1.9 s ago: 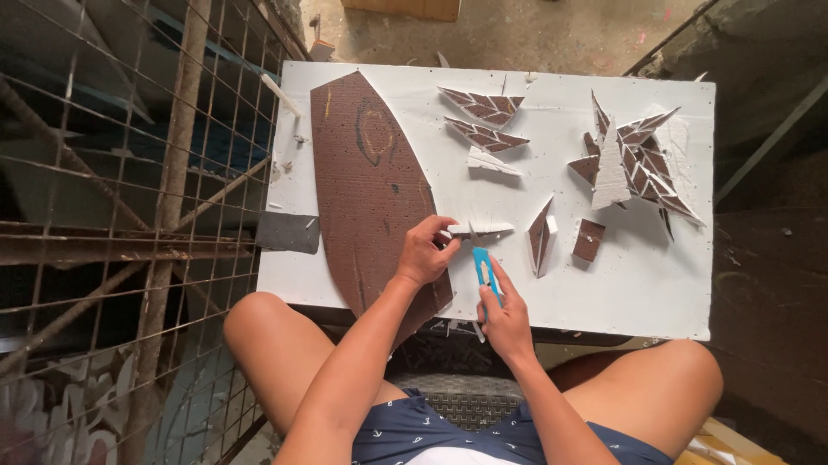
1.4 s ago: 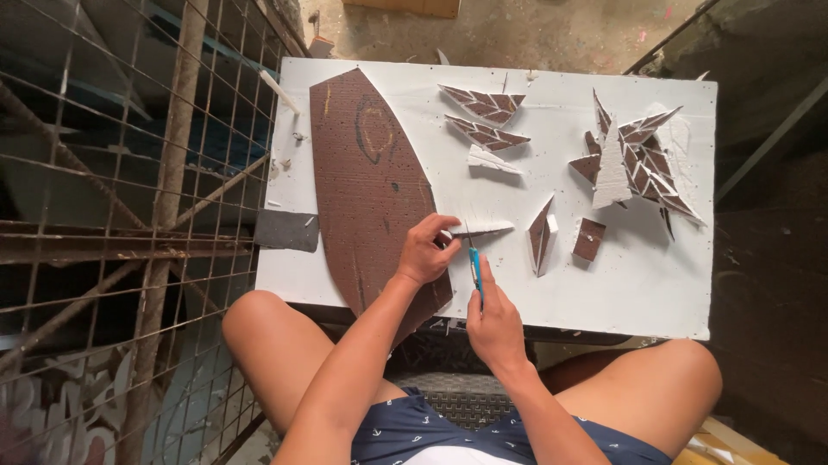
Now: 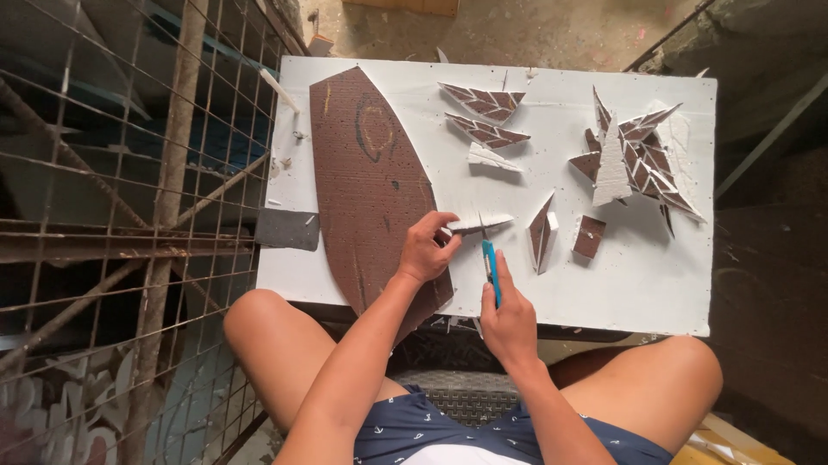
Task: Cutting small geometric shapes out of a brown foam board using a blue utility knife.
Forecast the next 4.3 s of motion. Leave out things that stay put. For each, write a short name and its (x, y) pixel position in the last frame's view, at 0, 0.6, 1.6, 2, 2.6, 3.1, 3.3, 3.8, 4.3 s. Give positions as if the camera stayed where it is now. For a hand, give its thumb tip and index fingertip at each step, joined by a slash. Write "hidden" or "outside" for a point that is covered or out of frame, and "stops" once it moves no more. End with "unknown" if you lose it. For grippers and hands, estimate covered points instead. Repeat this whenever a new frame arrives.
blue utility knife: (490, 264) (521, 240) (500, 274) (462, 267) (504, 301) (501, 230) (503, 225) (494, 225) (491, 224)
left hand: (459, 235)/(456, 221) (456, 228)/(448, 215) (468, 233)/(457, 215) (469, 236)/(459, 216) (474, 244)/(465, 229) (475, 247)/(472, 229) stops
right hand: (490, 288)/(496, 253) (503, 251)/(512, 249) (497, 290)/(497, 270) (462, 288)/(464, 278) (489, 320)/(487, 320) (496, 247)/(505, 220) (499, 242)/(510, 214) (491, 239)/(497, 215) (490, 240)/(496, 216)

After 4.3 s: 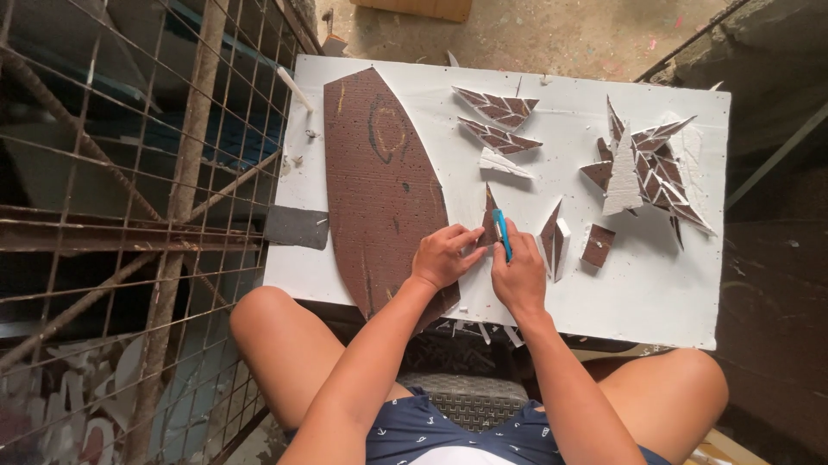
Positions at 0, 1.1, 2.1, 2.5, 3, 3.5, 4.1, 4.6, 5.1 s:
blue utility knife: (501, 230) (500, 242) (499, 279) (500, 289) (504, 236) (499, 234) (497, 240) (499, 265) (503, 289)
right hand: (499, 246)/(506, 222) (500, 262)/(503, 235) (499, 300)/(504, 269) (498, 308)/(506, 279) (502, 254)/(509, 223) (499, 250)/(504, 218) (496, 262)/(501, 230) (499, 289)/(503, 256) (502, 310)/(506, 274)

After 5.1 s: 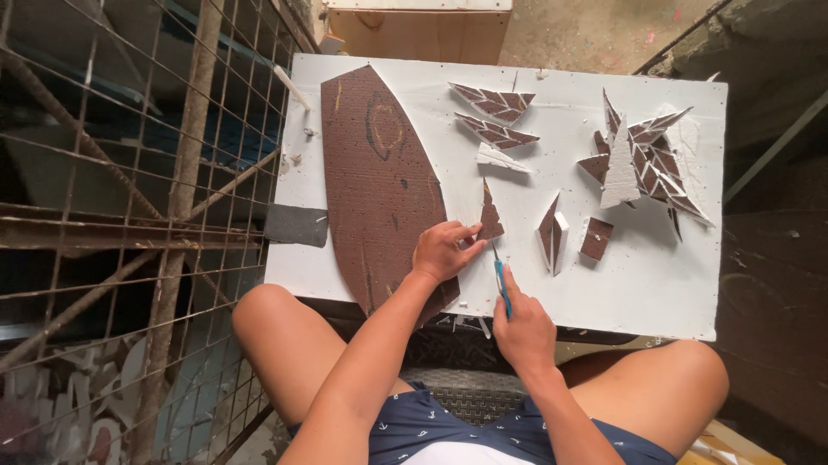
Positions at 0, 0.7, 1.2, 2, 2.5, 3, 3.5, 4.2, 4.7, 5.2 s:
blue utility knife: (502, 282) (500, 226) (498, 227) (500, 229) (502, 235) (504, 242) (505, 250) (506, 267) (510, 278) (504, 229)
right hand: (502, 303)/(504, 267) (499, 240)/(504, 214) (497, 241)/(502, 214) (501, 244)/(503, 215) (502, 250)/(503, 222) (504, 259)/(505, 231) (504, 265)/(506, 237) (507, 282)/(508, 254) (510, 294)/(510, 267) (501, 246)/(507, 218)

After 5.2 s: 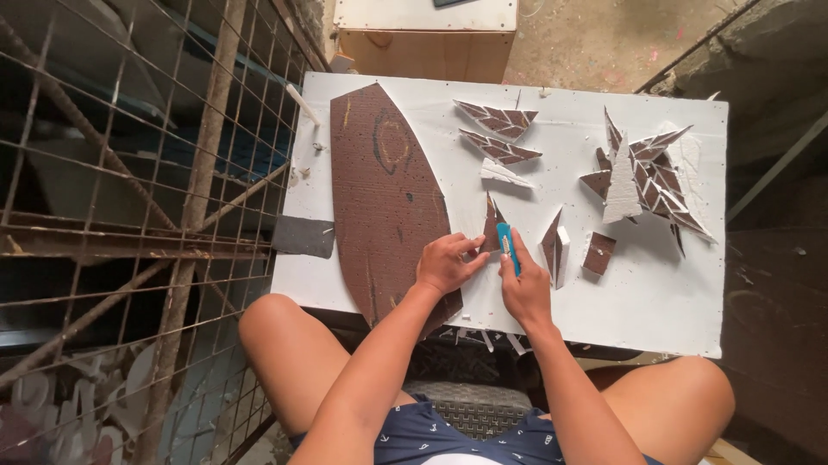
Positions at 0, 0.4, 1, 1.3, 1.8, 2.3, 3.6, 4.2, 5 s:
blue utility knife: (507, 243) (506, 244) (504, 243) (506, 244) (507, 252) (509, 271) (490, 244) stops
right hand: (505, 259)/(511, 232) (503, 258)/(507, 232) (504, 257)/(507, 230) (506, 260)/(508, 232) (507, 268)/(508, 240) (509, 287)/(511, 259) (488, 263)/(492, 232) (489, 260)/(492, 228) (489, 265)/(493, 235)

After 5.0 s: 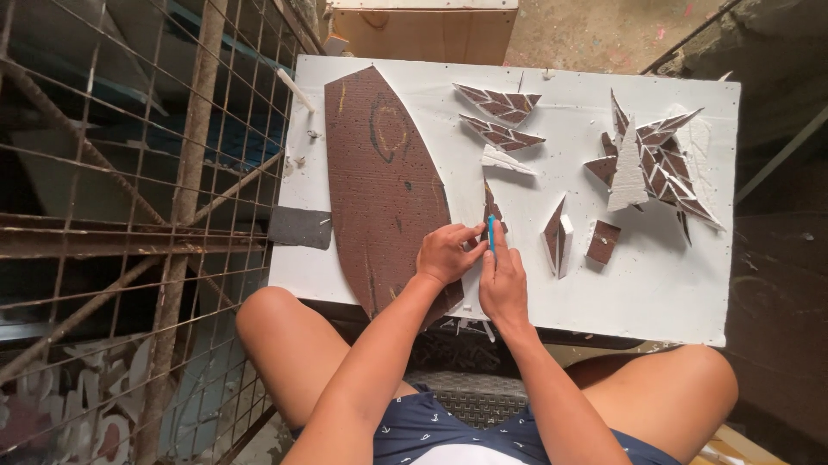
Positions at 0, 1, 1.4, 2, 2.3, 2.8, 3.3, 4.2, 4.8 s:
blue utility knife: (492, 234) (493, 246) (496, 254) (501, 257) (488, 232) (491, 232) (492, 234) (496, 231) (496, 227)
right hand: (490, 256)/(494, 224) (491, 267)/(497, 237) (494, 275)/(499, 245) (502, 280)/(506, 247) (490, 256)/(494, 224) (491, 253)/(496, 224) (493, 254)/(496, 227) (499, 253)/(500, 221) (498, 249)/(499, 218)

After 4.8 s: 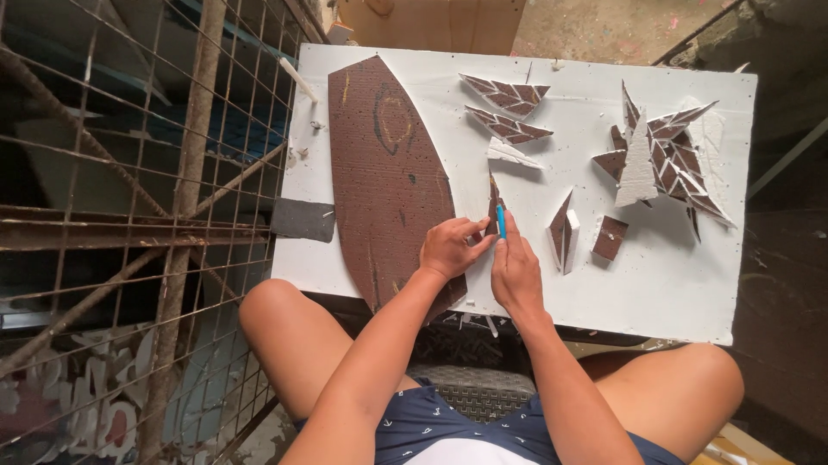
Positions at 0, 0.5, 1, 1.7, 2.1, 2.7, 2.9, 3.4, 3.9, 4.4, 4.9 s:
blue utility knife: (501, 222) (499, 220) (500, 233) (506, 264) (530, 273) (512, 226) (512, 225) (512, 221) (515, 245) (513, 262) (516, 235)
right hand: (502, 244)/(505, 213) (503, 238)/(503, 211) (504, 254)/(507, 229) (509, 285)/(512, 258) (524, 289)/(532, 261) (518, 237)/(518, 219) (516, 236)/(517, 219) (514, 236)/(516, 214) (518, 258)/(519, 234) (515, 277)/(517, 255) (516, 250)/(521, 227)

